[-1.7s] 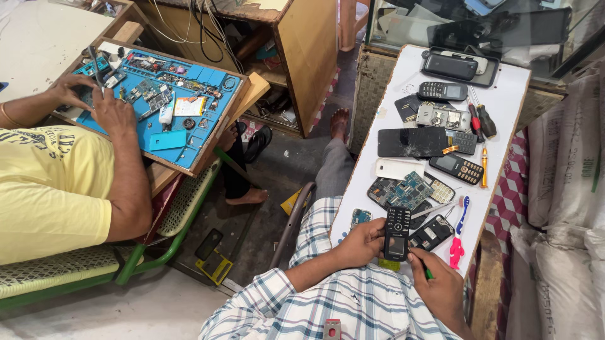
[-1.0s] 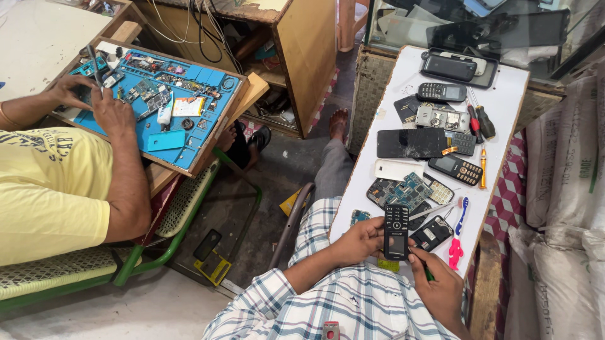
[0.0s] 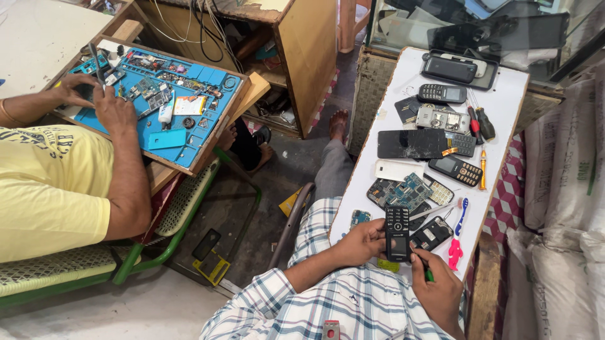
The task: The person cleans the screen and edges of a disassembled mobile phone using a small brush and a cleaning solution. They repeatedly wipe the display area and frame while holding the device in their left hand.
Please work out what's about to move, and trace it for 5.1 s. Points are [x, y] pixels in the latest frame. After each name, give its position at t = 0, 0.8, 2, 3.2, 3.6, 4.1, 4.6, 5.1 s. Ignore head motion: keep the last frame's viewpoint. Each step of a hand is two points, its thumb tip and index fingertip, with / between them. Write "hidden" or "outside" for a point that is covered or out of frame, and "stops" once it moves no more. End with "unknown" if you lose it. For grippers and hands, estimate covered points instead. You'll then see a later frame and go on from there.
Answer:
left hand: [392, 244]/[401, 232] [390, 237]/[402, 226] [386, 253]/[384, 192] [386, 245]/[394, 198] [384, 248]/[392, 200] [384, 247]/[387, 199] [378, 246]/[391, 196] [383, 244]/[393, 196]

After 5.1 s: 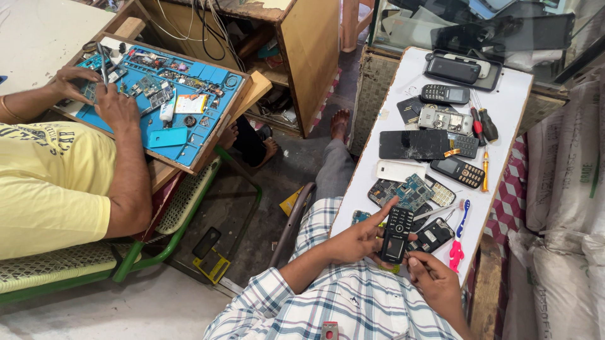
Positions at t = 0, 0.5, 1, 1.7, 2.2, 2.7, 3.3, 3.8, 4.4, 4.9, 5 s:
left hand: [384, 244]/[395, 196] [384, 250]/[395, 197] [385, 256]/[393, 197] [386, 252]/[395, 201] [386, 244]/[391, 197] [391, 246]/[393, 199] [390, 253]/[392, 202] [390, 254]/[396, 203] [383, 251]/[393, 199] [381, 251]/[402, 221] [382, 251]/[403, 222]
right hand: [413, 262]/[408, 255] [413, 263]/[404, 257] [410, 263]/[403, 257] [410, 263]/[404, 256] [406, 260]/[405, 250] [409, 258]/[410, 245] [412, 258]/[409, 243] [412, 257]/[411, 243] [413, 260]/[413, 249] stops

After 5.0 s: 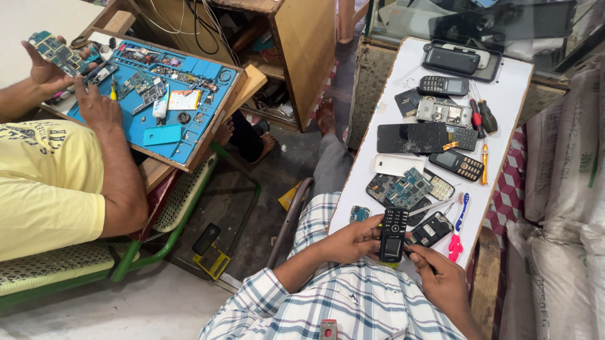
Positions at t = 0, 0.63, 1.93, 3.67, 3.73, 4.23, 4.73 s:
green-handled screwdriver: [432, 269] [417, 258] [434, 258] hidden hidden hidden hidden
left hand: [381, 247]/[401, 218] [380, 244]/[400, 222] [386, 235]/[406, 217] [396, 244]/[411, 221] [398, 244]/[413, 222] [394, 245]/[411, 222] [389, 244]/[408, 218]

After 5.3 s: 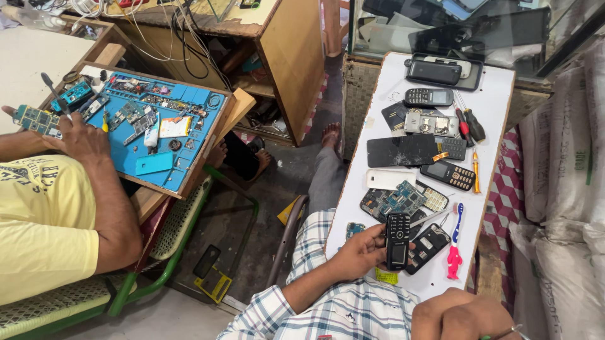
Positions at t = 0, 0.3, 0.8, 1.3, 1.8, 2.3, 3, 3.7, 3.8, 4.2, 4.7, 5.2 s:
black feature phone body with screen: [397, 241] [395, 241] [394, 236] [383, 219] [395, 227] [383, 226] [376, 226] [366, 226] [365, 226] [352, 216] [347, 216] [388, 261]
black phone front cover with keypad: [398, 239] [395, 239] [394, 234] [391, 218] [405, 230] [420, 232] [426, 236] [450, 234] [456, 233] [472, 228] [429, 218] [426, 217]
green-handled screwdriver: [488, 336] [476, 338] outside [449, 255] [423, 247] [446, 238] [452, 245] [474, 248] [479, 248] [494, 246] [445, 223] [478, 280]
left hand: [387, 255]/[402, 229] [385, 255]/[401, 229] [389, 248]/[398, 224] [385, 234]/[384, 201] [391, 244]/[390, 205] [381, 238]/[390, 215] [370, 230]/[384, 218] [363, 232]/[376, 215] [361, 231]/[376, 214] [350, 224]/[357, 214] [352, 229]/[353, 212] [390, 269]/[396, 251]
right hand: [461, 289]/[461, 303] [455, 288]/[459, 307] [479, 335]/outside [415, 252]/[424, 230] [407, 234]/[409, 225] [428, 228]/[420, 225] [437, 230]/[431, 236] [464, 231]/[455, 227] [470, 231]/[461, 228] [484, 226]/[475, 227] [429, 217]/[440, 209] [462, 272]/[472, 251]

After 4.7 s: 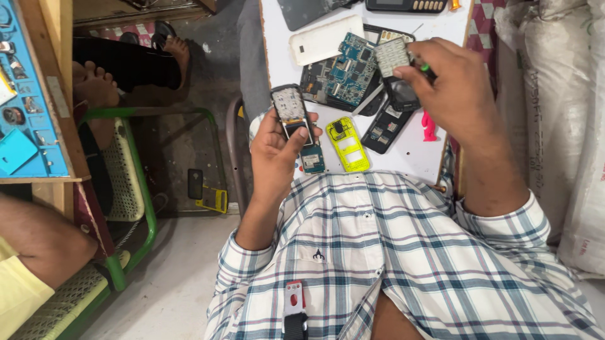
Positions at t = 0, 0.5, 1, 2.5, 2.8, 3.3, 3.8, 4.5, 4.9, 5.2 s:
black feature phone body with screen: [293, 116] [364, 143] [331, 109] [332, 132] [334, 132] [330, 117] [331, 103] [371, 126] [373, 140] [369, 135]
green-handled screwdriver: [423, 68] [475, 125] [469, 132] [390, 36] [368, 21] [387, 29] stops
pink and blue toothbrush: [428, 113] [428, 113] [428, 113] [428, 113] [428, 113] [428, 113] [486, 93] [396, 245] [390, 265] [357, 273]
left hand: [304, 130]/[298, 106] [368, 152]/[370, 127] [328, 123]/[336, 95] [325, 149]/[337, 115] [328, 150]/[339, 118] [320, 125]/[337, 107] [325, 115]/[336, 89] [364, 131]/[376, 123] [370, 146]/[381, 126] [367, 147]/[378, 124]
right hand: [399, 70]/[412, 51] [454, 124]/[464, 94] [503, 138]/[460, 102] [385, 55]/[404, 43] [371, 36]/[388, 13] [434, 111]/[458, 84] [468, 104]/[471, 91] [419, 137]/[392, 126] [414, 144]/[392, 133] [406, 149]/[389, 138]

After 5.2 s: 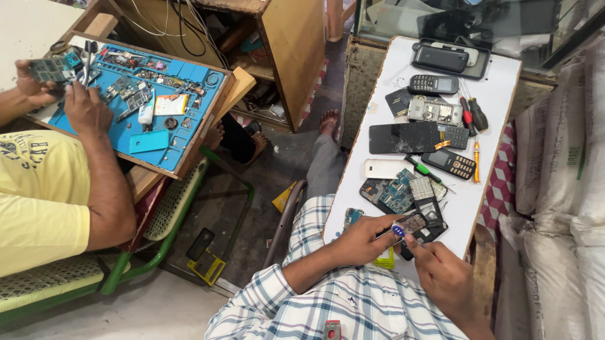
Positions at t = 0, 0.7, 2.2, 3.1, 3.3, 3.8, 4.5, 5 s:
pink and blue toothbrush: [425, 250] [428, 249] [441, 240] [433, 249] [444, 247] [447, 245] [431, 249] [430, 248]
right hand: [424, 251]/[417, 234] [422, 250]/[422, 240] [427, 244]/[427, 236] [419, 245]/[423, 244] [419, 242]/[426, 244] [420, 239]/[427, 241] stops

